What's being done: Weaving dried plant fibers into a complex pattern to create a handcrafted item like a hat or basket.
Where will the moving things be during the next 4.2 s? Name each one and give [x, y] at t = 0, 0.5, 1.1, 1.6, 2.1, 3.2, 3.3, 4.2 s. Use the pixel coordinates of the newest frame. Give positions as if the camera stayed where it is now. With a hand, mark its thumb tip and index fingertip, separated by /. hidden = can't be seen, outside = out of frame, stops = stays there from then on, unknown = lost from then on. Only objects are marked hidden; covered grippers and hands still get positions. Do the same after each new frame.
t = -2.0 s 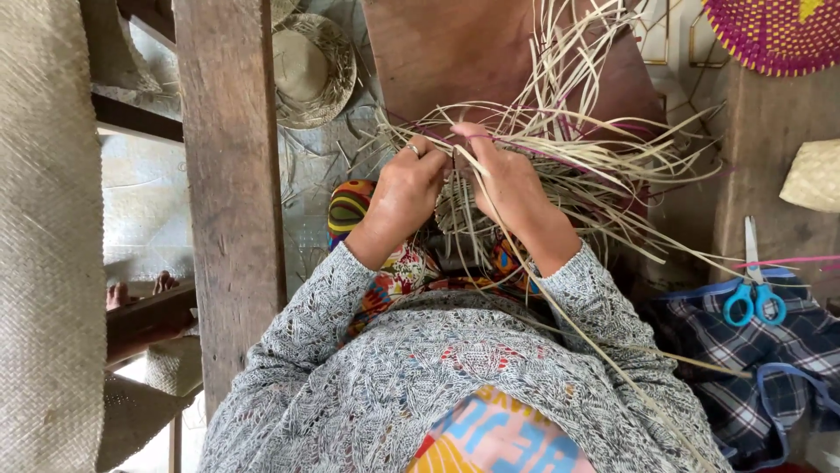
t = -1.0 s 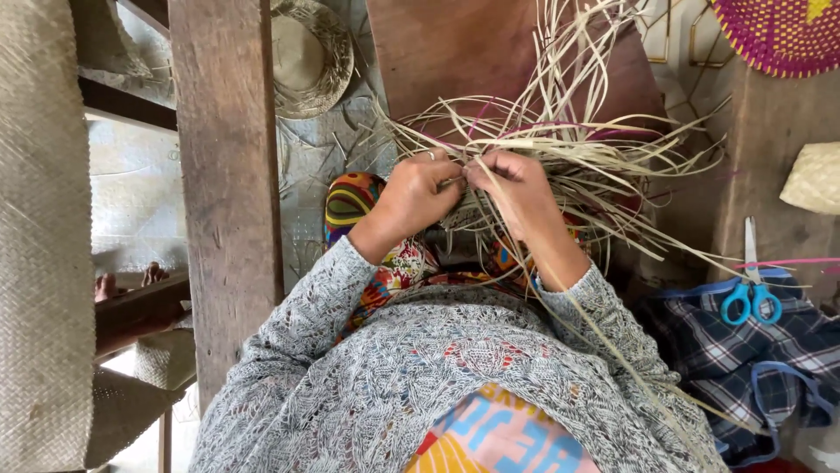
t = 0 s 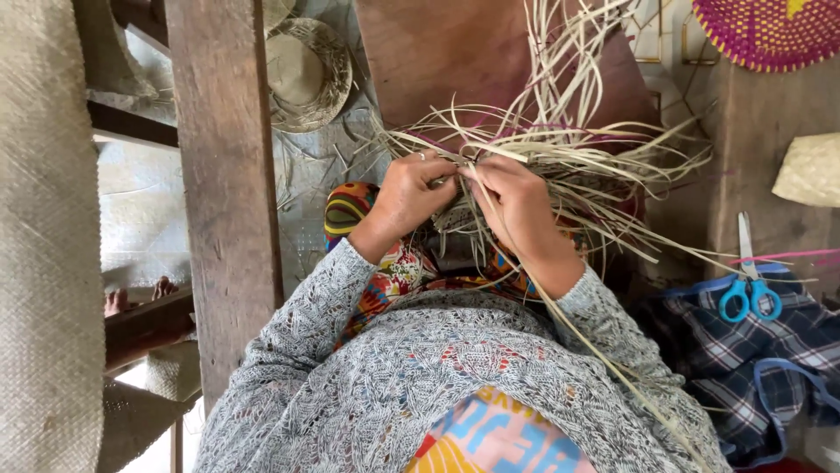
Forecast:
right hand: [469, 168]/[467, 172] [461, 199]/[463, 192] [462, 197]/[458, 189] [482, 169]/[478, 154] [477, 167]/[476, 162] [470, 191]/[468, 189] [467, 197]/[466, 197] [482, 189]/[480, 177]

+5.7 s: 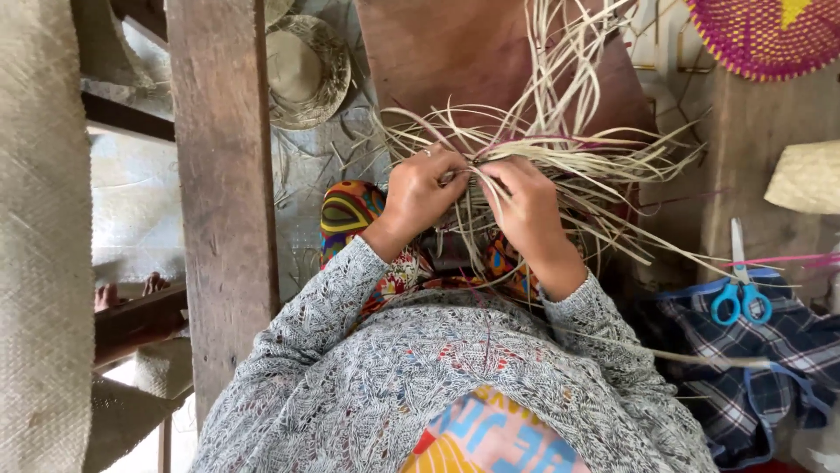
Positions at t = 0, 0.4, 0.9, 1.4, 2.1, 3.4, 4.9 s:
left hand: [468, 174]/[467, 168] [450, 184]/[461, 170] [450, 182]/[458, 174] [455, 180]/[459, 175] [458, 172]/[461, 166] [440, 91]/[425, 68] [450, 170]/[454, 170]
right hand: [478, 179]/[476, 168] [474, 196]/[473, 203] [474, 202]/[462, 169] [458, 194]/[463, 181] [469, 193]/[469, 176] [455, 201]/[453, 193] [461, 166]/[465, 168]

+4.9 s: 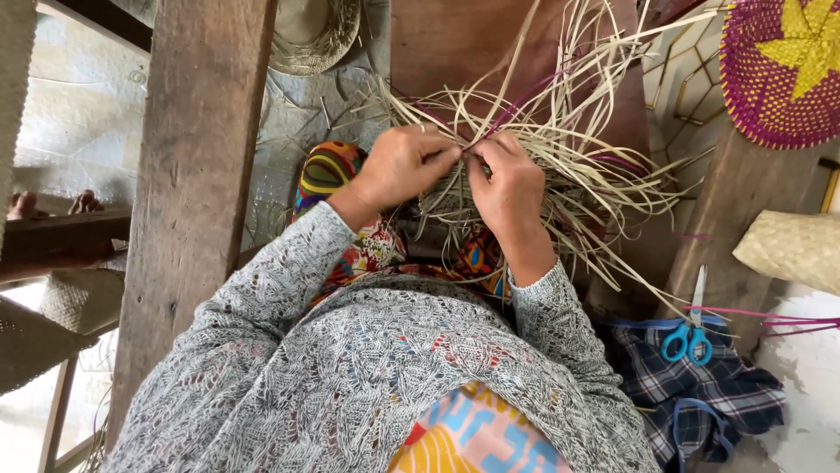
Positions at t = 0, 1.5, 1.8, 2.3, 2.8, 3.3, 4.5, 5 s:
right hand: [467, 154]/[471, 158] [468, 148]/[474, 149] [467, 150]/[471, 151] [471, 150]/[475, 149] [473, 155]/[483, 156] [588, 186]/[587, 185] [466, 155]/[467, 154] [472, 147]/[481, 148]

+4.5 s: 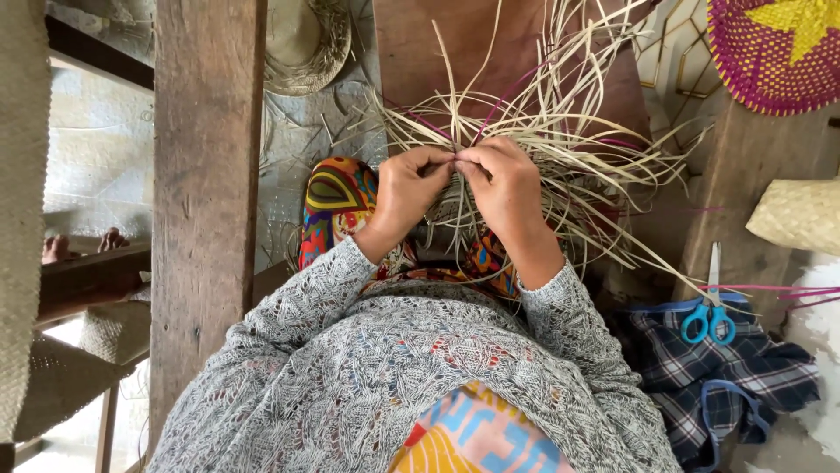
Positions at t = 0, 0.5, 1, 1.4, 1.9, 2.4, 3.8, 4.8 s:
left hand: [457, 164]/[459, 155] [457, 163]/[460, 158] [458, 159]/[458, 154] [454, 161]/[456, 153] [456, 167]/[461, 160] [452, 164]/[452, 163] [465, 160]/[468, 154] [474, 157]/[466, 151]
right hand: [461, 159]/[461, 158] [464, 151]/[473, 152] [461, 181]/[464, 183] [523, 163]/[518, 174] [481, 187]/[471, 180] [505, 158]/[494, 177] [479, 163]/[478, 166] [492, 171]/[498, 167]

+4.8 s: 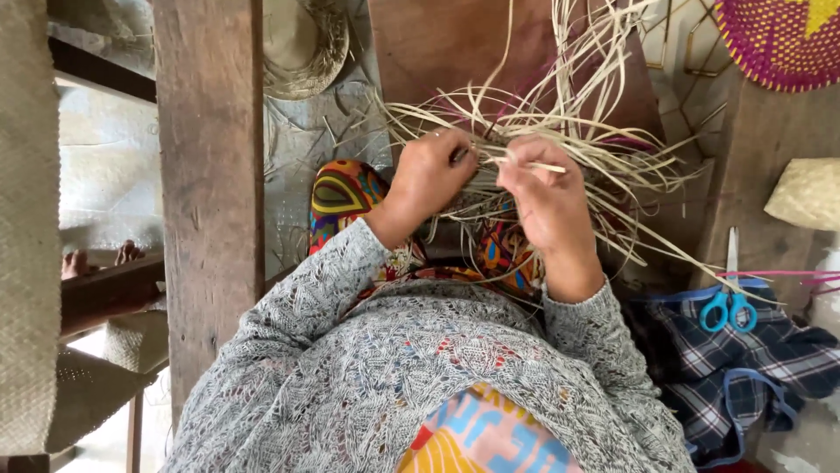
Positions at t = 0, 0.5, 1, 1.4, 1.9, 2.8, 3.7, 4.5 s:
left hand: [478, 154]/[470, 149] [473, 150]/[471, 138] [468, 151]/[475, 137] [475, 157]/[479, 147] [466, 158]/[463, 150] [468, 151]/[463, 147] [465, 147]/[458, 128] [462, 148]/[451, 142]
right hand: [496, 168]/[502, 163] [486, 160]/[477, 140] [493, 142]/[497, 135] [486, 141]/[487, 142] [494, 216]/[498, 228] [463, 295]/[468, 298] [454, 156]/[454, 161] [492, 153]/[485, 108]

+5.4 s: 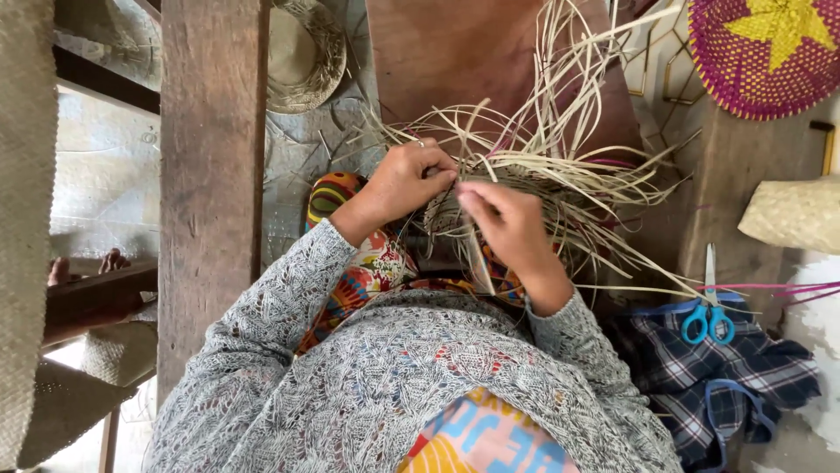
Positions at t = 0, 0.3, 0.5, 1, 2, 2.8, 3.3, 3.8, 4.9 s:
right hand: [460, 197]/[455, 191] [447, 204]/[443, 204] [440, 215]/[442, 210] [472, 176]/[466, 189] [484, 185]/[475, 204] [481, 192]/[469, 198] [470, 176]/[463, 179] [492, 182]/[484, 175] [485, 180]/[484, 173]

